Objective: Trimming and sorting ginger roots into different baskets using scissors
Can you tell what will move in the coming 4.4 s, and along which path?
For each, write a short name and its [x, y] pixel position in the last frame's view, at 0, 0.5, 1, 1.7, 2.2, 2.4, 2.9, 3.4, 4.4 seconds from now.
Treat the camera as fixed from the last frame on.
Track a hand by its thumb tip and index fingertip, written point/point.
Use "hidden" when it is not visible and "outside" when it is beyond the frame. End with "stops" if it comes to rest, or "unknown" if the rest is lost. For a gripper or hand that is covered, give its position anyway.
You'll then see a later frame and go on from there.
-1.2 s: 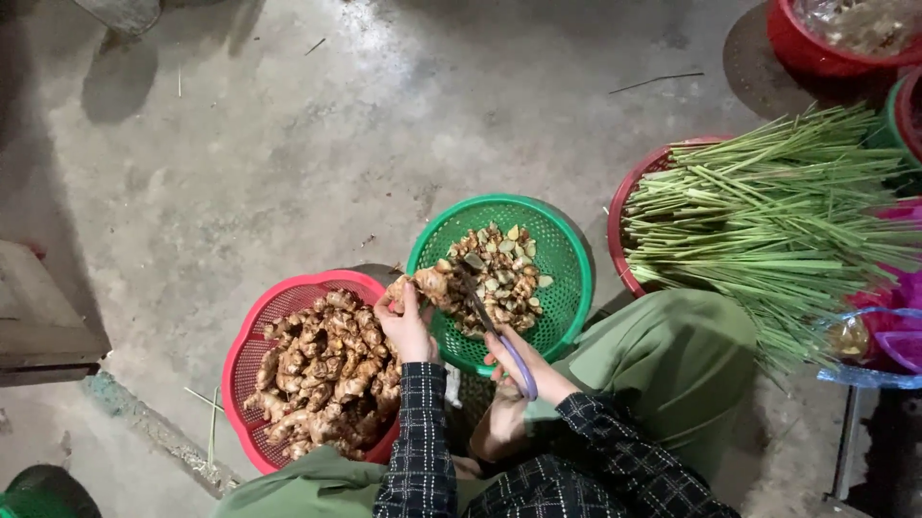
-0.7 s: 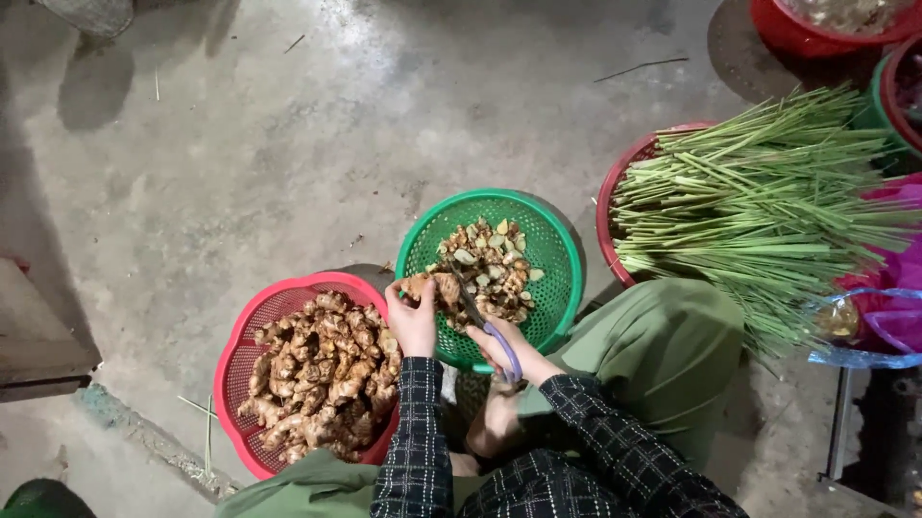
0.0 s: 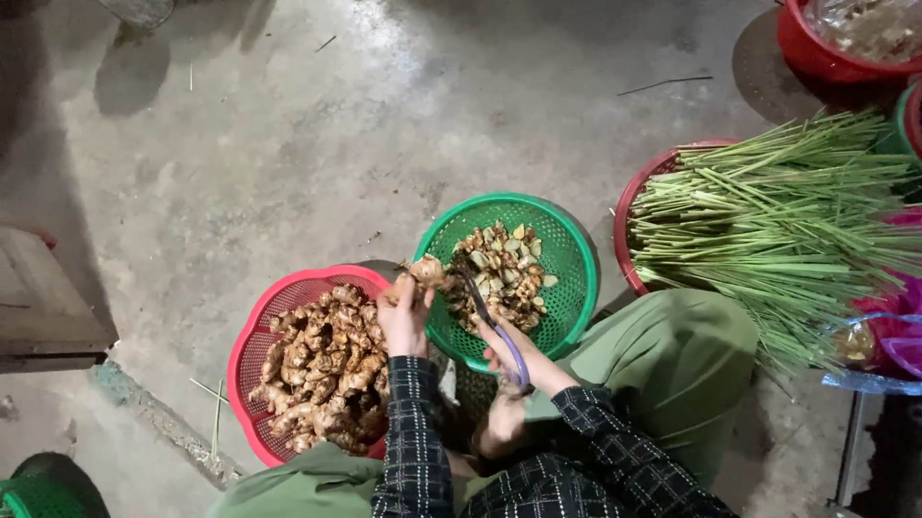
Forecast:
purple-handled scissors: [493, 325] [495, 319] [488, 326] [495, 335] [487, 322] [491, 327] [488, 334] [492, 345] [486, 334]
knobby ginger root: [425, 273] [461, 282] [441, 279] [457, 283] [458, 285] [463, 286] [451, 292] stops
left hand: [406, 274]/[397, 285] [465, 295]/[452, 294] [435, 288]/[429, 295] [455, 289]/[449, 296] [461, 291]/[451, 296] [470, 300]/[460, 303] [443, 292]/[442, 305] [452, 298]/[448, 310] [454, 290]/[450, 298]
right hand: [477, 324]/[484, 327] [486, 309]/[489, 323] [476, 320]/[490, 325] [480, 329]/[485, 346] [479, 310]/[486, 322] [481, 311]/[492, 331] [483, 327]/[481, 341] [482, 350]/[484, 356] [478, 328]/[479, 339]

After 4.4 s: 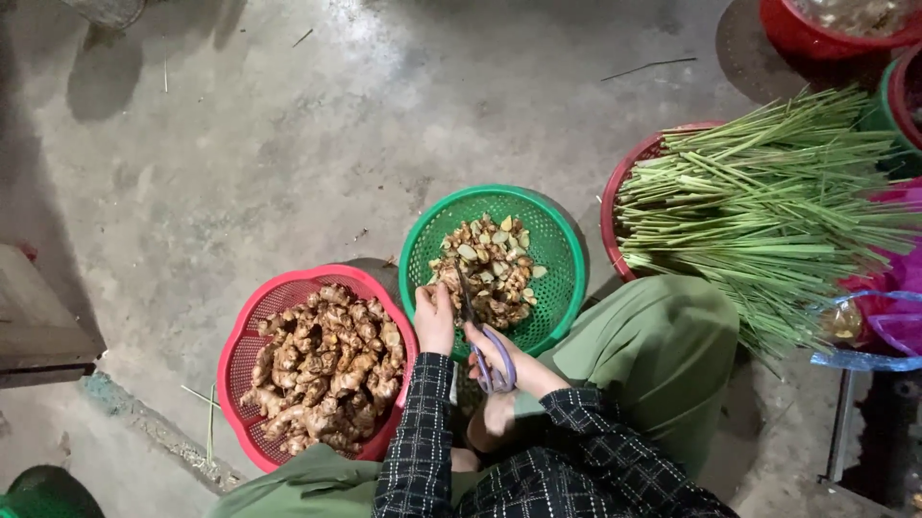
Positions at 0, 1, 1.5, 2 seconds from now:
purple-handled scissors: [477, 328] [478, 335] [477, 336] [482, 354]
left hand: [442, 285]/[439, 294] [422, 288]/[424, 299] [433, 294]/[438, 305] [429, 300]/[432, 299]
right hand: [468, 323]/[471, 333] [469, 328]/[467, 344] [467, 335]/[466, 349] [470, 364]/[472, 370]

